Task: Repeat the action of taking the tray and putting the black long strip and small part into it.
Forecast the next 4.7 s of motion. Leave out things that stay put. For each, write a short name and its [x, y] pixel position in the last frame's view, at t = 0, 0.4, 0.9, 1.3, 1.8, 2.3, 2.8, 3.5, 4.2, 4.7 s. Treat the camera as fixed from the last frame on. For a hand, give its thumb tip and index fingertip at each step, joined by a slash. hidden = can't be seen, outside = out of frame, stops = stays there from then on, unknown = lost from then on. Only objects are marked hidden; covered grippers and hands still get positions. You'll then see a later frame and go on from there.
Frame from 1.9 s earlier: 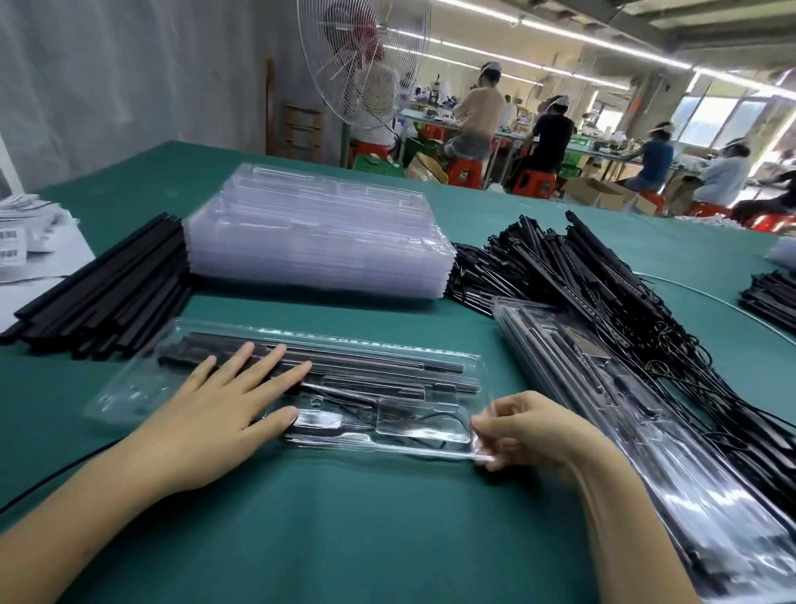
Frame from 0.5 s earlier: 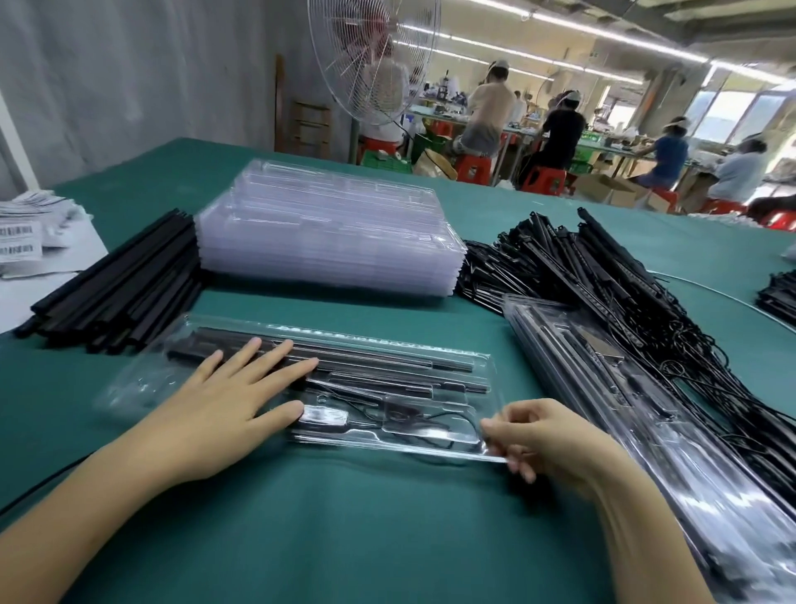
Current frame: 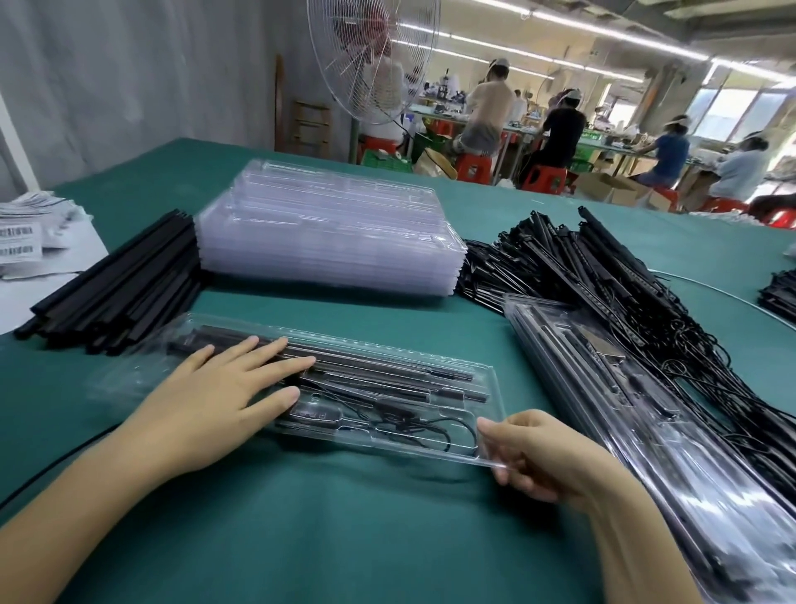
clear plastic clamshell tray: [311, 387] [312, 384] [313, 383] [319, 369] [341, 362] [357, 354] [345, 364] [350, 366] [363, 335] [367, 329]
black cable with inline controller: [321, 411] [322, 408] [325, 409] [329, 396] [352, 388] [369, 370] [367, 380] [376, 379] [378, 369] [379, 368]
set of long black strips: [326, 366] [328, 362] [330, 360] [326, 348] [338, 346] [344, 343] [334, 353] [342, 344] [360, 305] [363, 300]
left hand: [292, 388]/[323, 359] [295, 388]/[321, 351] [298, 392]/[322, 350] [281, 455]/[312, 363] [299, 403]/[305, 379] [314, 399]/[331, 372] [302, 421]/[320, 387] [339, 294]/[301, 292] [336, 256]/[302, 292] [326, 254]/[303, 293]
right hand: [470, 422]/[485, 453] [473, 410]/[492, 442] [475, 406]/[485, 437] [512, 383]/[508, 393] [366, 374]/[365, 387] [369, 346]/[377, 364] [365, 364]/[380, 367] [374, 362]/[388, 359] [366, 354]/[376, 354] [367, 350]/[373, 349]

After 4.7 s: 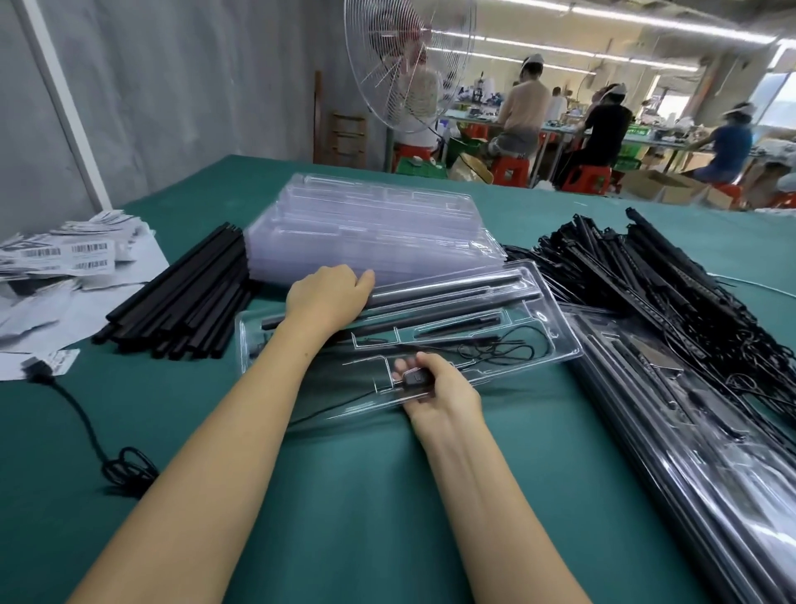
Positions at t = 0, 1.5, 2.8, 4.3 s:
clear plastic clamshell tray: [404, 339] [405, 331] [390, 328] [429, 324]
set of long black strips: [400, 310] [401, 304] [383, 308] [427, 292]
left hand: [364, 265]/[342, 302] [354, 260]/[336, 294] [414, 347]/[421, 357] [420, 336]/[410, 337]
right hand: [404, 360]/[411, 359] [399, 357]/[407, 352] [409, 335]/[409, 346] [408, 339]/[418, 331]

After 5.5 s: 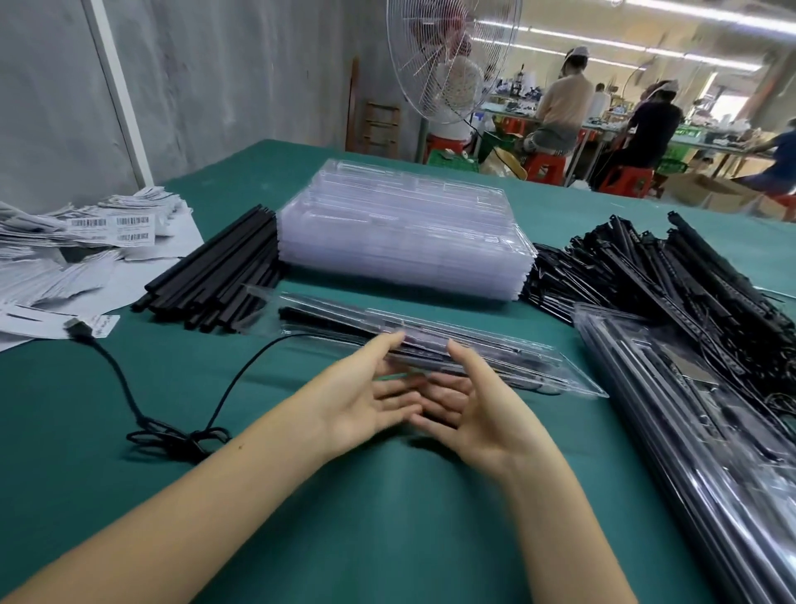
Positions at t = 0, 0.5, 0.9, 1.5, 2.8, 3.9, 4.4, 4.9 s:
clear plastic clamshell tray: [423, 346] [413, 357] [407, 353] stops
black cable with inline controller: [420, 361] [410, 383] [413, 381] [413, 381] [417, 382] [430, 376] [433, 384] [433, 383]
left hand: [406, 336]/[424, 364] [383, 373]/[384, 402] [372, 379]/[385, 366] [385, 412]/[412, 385] [398, 338]/[411, 343] [399, 336]/[475, 320] [406, 350]/[484, 331] [419, 351]/[480, 341]
right hand: [438, 346]/[419, 375] [472, 372]/[454, 395] [472, 393]/[480, 348] [509, 345]/[505, 334] [466, 391]/[479, 378] [538, 353]/[545, 300] [533, 380]/[554, 368] [571, 389]/[575, 381]

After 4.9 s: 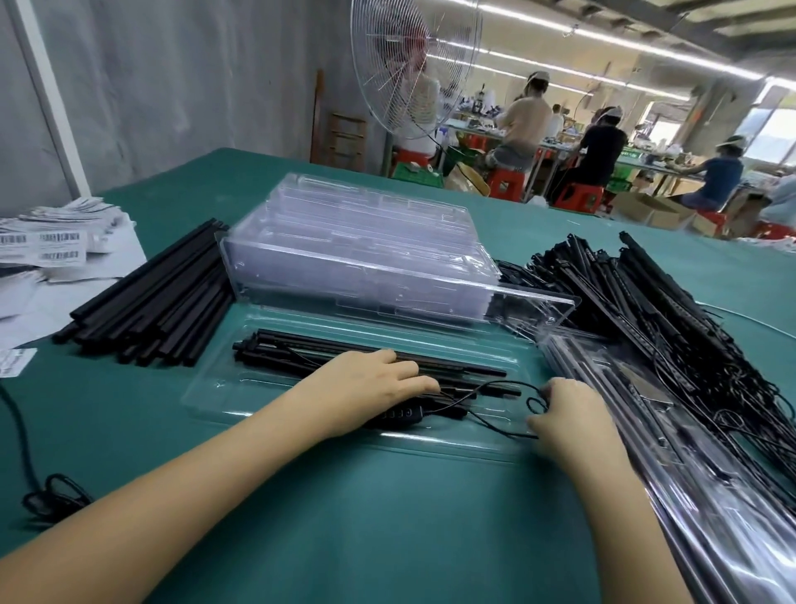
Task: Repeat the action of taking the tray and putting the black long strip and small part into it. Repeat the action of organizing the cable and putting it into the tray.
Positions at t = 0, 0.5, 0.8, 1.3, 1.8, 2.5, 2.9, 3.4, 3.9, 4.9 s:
black cable with inline controller: [398, 415] [397, 418] [362, 412] [329, 406] [311, 407] [372, 408] [385, 420] [388, 422] [387, 424] [394, 426]
left hand: [384, 379]/[446, 367] [373, 373]/[442, 376] [367, 353]/[403, 360] [332, 373]/[346, 340] [354, 393]/[358, 383] [373, 401]/[378, 399] [388, 406]/[393, 408] [406, 407]/[389, 415] [419, 440]/[426, 380] [427, 442]/[454, 403]
right hand: [536, 413]/[540, 405] [572, 417]/[553, 415] [537, 426]/[522, 432] [533, 416]/[525, 426] [541, 427]/[503, 438] [537, 423]/[507, 433] [538, 424]/[507, 432] [516, 403]/[497, 389] [545, 415]/[525, 415] [447, 401]/[460, 403]

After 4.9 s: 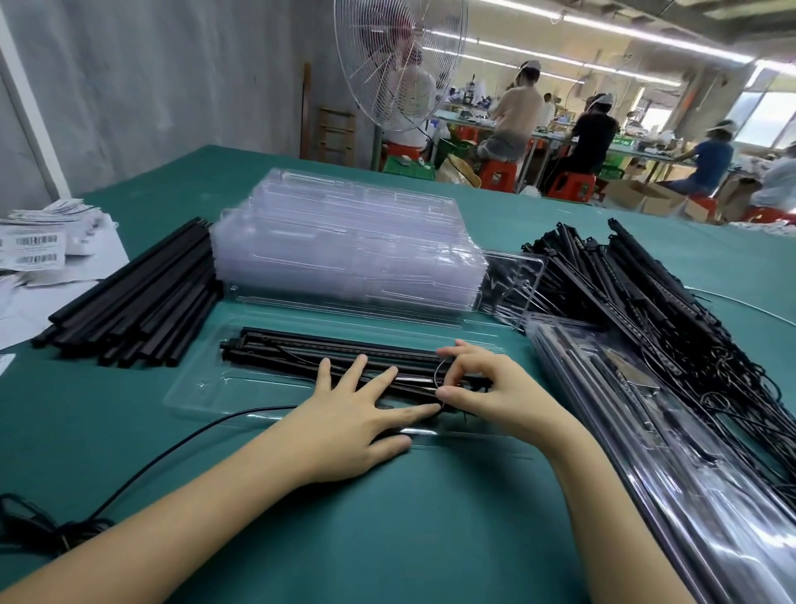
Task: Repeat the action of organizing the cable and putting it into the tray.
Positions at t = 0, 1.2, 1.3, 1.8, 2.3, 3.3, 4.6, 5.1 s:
left hand: [415, 435]/[441, 395] [428, 455]/[452, 410] [427, 455]/[449, 410] [426, 449]/[447, 406] [429, 445]/[448, 404] [436, 452]/[464, 413] [428, 443]/[451, 399] [428, 440]/[450, 395]
right hand: [434, 393]/[447, 395] [460, 395]/[442, 396] [467, 402]/[450, 392] [472, 419]/[470, 422] [480, 408]/[454, 403] [485, 246]/[509, 191] [496, 399]/[512, 404] [492, 410]/[462, 397]

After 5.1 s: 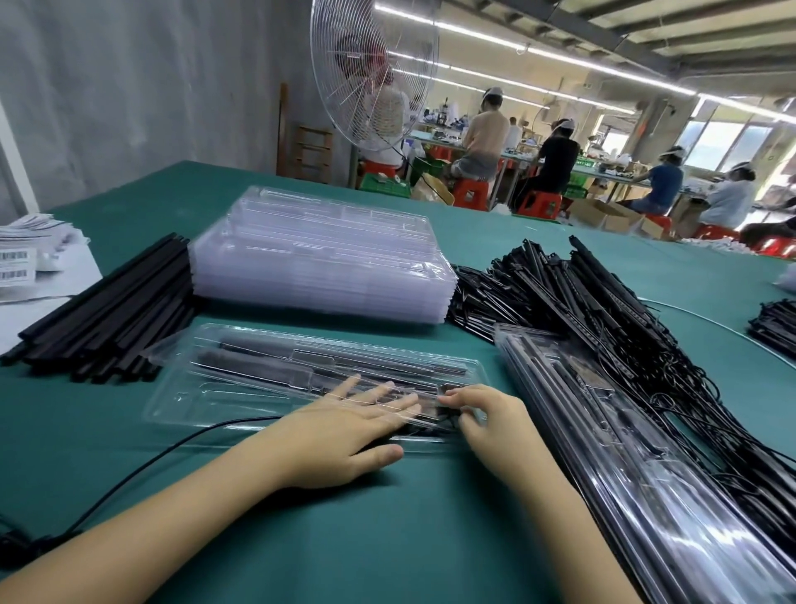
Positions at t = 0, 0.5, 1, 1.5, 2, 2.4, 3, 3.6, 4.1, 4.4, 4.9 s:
clear plastic clamshell tray: [323, 387] [325, 387] [328, 387] [326, 375] [304, 378] stops
black cable with inline controller: [361, 423] [347, 418] [347, 418] [350, 403] [329, 407] stops
set of long black strips: [330, 370] [330, 370] [330, 370] [333, 359] [312, 363] stops
left hand: [403, 444]/[424, 402] [355, 458]/[348, 479] [396, 425]/[415, 386] [382, 420]/[404, 375] [362, 424]/[386, 376] [357, 423]/[383, 376] [357, 412]/[382, 367] [355, 416]/[379, 370] [359, 423]/[381, 375] [359, 416]/[381, 370] [349, 417]/[358, 392]
right hand: [463, 415]/[435, 403] [434, 414]/[435, 414] [491, 406]/[489, 397] [466, 402]/[482, 413] [452, 411]/[458, 410] [445, 412]/[448, 441] [447, 409]/[461, 423] [443, 405]/[451, 435] [451, 417]/[452, 422] [456, 412]/[457, 415] [444, 401]/[456, 423]

